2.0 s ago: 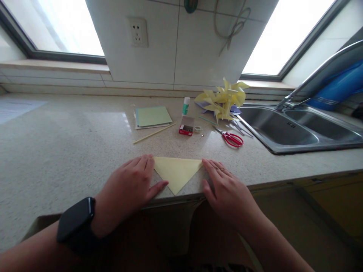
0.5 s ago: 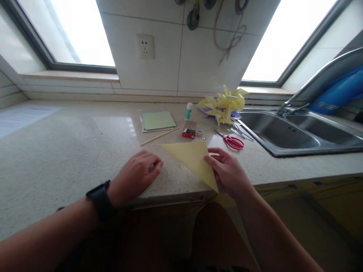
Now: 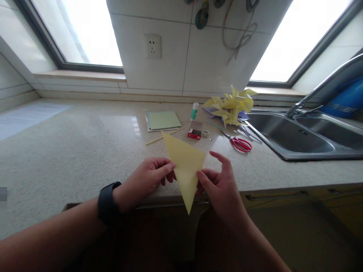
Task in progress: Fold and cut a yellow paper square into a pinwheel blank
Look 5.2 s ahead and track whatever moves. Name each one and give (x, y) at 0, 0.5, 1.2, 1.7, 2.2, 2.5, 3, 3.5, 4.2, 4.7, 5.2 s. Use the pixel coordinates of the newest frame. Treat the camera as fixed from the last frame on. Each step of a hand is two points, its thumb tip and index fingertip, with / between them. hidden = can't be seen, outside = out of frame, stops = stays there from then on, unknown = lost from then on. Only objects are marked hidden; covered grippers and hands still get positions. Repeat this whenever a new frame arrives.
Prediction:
folded yellow paper: (186, 165) (182, 171) (183, 178) (187, 178) (188, 179) (187, 182) (186, 193) (186, 194) (201, 182) (198, 183) (202, 184)
left hand: (178, 165)/(179, 174) (178, 166)/(176, 177) (181, 172)/(180, 168) (183, 183)/(186, 182) (184, 176)/(186, 180) (185, 177)/(183, 178) (185, 181)/(186, 180) (183, 182)/(186, 181) (181, 188)/(182, 185) (178, 183)/(178, 170) (183, 183)/(183, 173)
right hand: (197, 170)/(208, 154) (191, 198)/(184, 187) (189, 202)/(181, 202) (192, 172)/(190, 175) (191, 168)/(193, 170) (188, 170)/(191, 168) (193, 169)/(191, 174) (194, 170)/(193, 174) (219, 174)/(220, 172) (221, 176)/(221, 174) (223, 175)/(224, 173)

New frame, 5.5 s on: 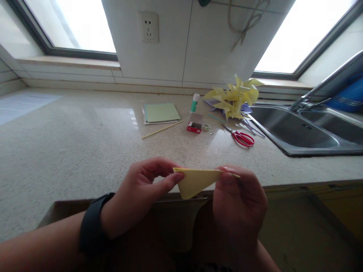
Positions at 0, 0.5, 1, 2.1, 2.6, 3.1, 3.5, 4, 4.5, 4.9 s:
folded yellow paper: (196, 181) (193, 182) (198, 183) (199, 182) (194, 188) (191, 183) (190, 183) (189, 187) (187, 190) (184, 198)
left hand: (184, 176)/(183, 174) (179, 169)/(180, 173) (175, 176)/(175, 174) (184, 177)/(184, 176) (175, 174)/(181, 181) (177, 171)/(182, 176) (177, 171)/(178, 179) (181, 172)/(180, 184) (181, 176)/(178, 189) (182, 183)/(184, 193)
right hand: (223, 174)/(224, 173) (220, 173)/(219, 171) (223, 177)/(225, 176) (225, 173)/(225, 172) (224, 175)/(223, 174) (222, 175)/(220, 177) (220, 168)/(216, 177) (215, 176)/(211, 179) (207, 178)/(209, 189) (188, 184)/(193, 194)

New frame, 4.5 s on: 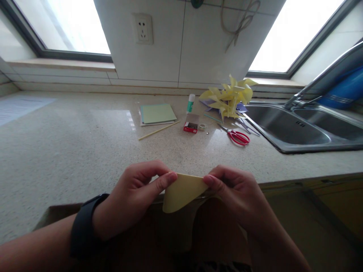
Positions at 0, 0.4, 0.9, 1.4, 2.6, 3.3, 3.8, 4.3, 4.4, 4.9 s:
folded yellow paper: (183, 190) (180, 198) (185, 201) (184, 199) (194, 174) (184, 169) (186, 169) stops
left hand: (176, 176)/(174, 189) (177, 183)/(179, 193) (181, 188)/(181, 198) (180, 192)/(184, 200) (173, 177)/(180, 170) (173, 180)/(182, 177) (163, 181)/(172, 182) (169, 186)/(166, 177) (175, 190)/(174, 169) (181, 205)/(183, 173)
right hand: (202, 177)/(205, 188) (184, 183)/(188, 193) (196, 191)/(197, 188) (188, 192)/(189, 192) (193, 155)/(192, 160) (189, 168)/(186, 169) (199, 175)/(192, 173) (200, 190)/(194, 173) (197, 193)/(194, 173) (196, 193)/(198, 171)

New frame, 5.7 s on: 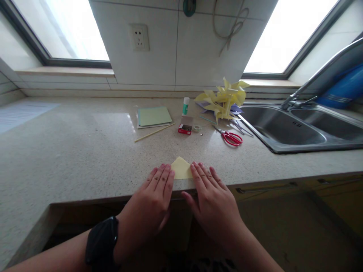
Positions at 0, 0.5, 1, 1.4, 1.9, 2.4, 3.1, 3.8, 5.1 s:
folded yellow paper: (181, 170) (181, 170) (181, 170) (181, 170) (181, 170) (173, 168) (170, 170) (173, 172) (179, 163)
left hand: (168, 202)/(175, 173) (163, 203)/(160, 175) (219, 183)/(195, 160) (199, 190)/(179, 165) (190, 195)/(169, 168) (171, 180)/(169, 163) (172, 180)/(171, 161) (172, 182)/(171, 160) (164, 196)/(166, 175)
right hand: (185, 192)/(191, 166) (191, 192)/(193, 167) (194, 190)/(188, 169) (199, 191)/(193, 168) (192, 194)/(192, 170) (181, 209)/(177, 182) (157, 199)/(173, 161) (177, 201)/(180, 165) (176, 195)/(171, 174)

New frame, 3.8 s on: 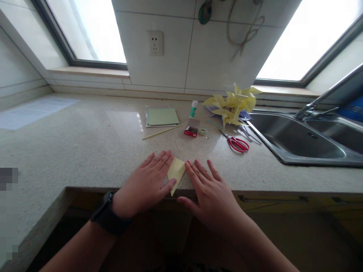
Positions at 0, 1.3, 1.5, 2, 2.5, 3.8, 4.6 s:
folded yellow paper: (176, 171) (183, 162) (183, 162) (185, 163) (183, 168) (186, 172) (182, 233)
left hand: (174, 180)/(175, 159) (166, 193)/(169, 173) (165, 193)/(168, 173) (165, 192)/(168, 173) (175, 204)/(182, 180) (176, 198)/(180, 175) (181, 221)/(192, 208)
right hand: (178, 199)/(183, 165) (177, 194)/(174, 173) (178, 192)/(177, 174) (195, 192)/(193, 172) (183, 205)/(181, 183) (208, 194)/(205, 172) (209, 218)/(207, 223)

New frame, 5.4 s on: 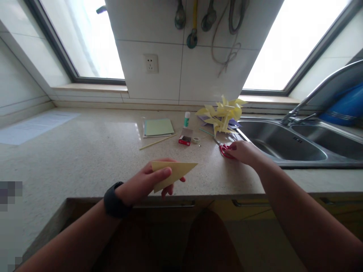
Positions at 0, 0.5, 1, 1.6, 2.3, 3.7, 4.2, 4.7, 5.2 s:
folded yellow paper: (172, 172) (171, 143) (165, 132) (167, 129) (170, 132) (175, 136) (172, 134) (176, 139) (173, 135)
red-handled scissors: (225, 149) (223, 141) (206, 127) (198, 139) (198, 140) (205, 138) (207, 134) (203, 138) (206, 134)
left hand: (172, 168)/(182, 172) (169, 131)/(182, 141) (161, 120)/(172, 132) (158, 118)/(172, 129) (161, 119)/(176, 134) (176, 137)/(184, 138) (174, 133)/(180, 138) (180, 139)/(187, 143) (175, 134)/(182, 139)
right hand: (225, 150)/(229, 154) (220, 145)/(220, 146) (210, 126)/(200, 138) (204, 139)/(192, 147) (202, 139)/(191, 150) (216, 137)/(197, 147) (218, 133)/(201, 143) (212, 137)/(196, 148) (217, 133)/(203, 144)

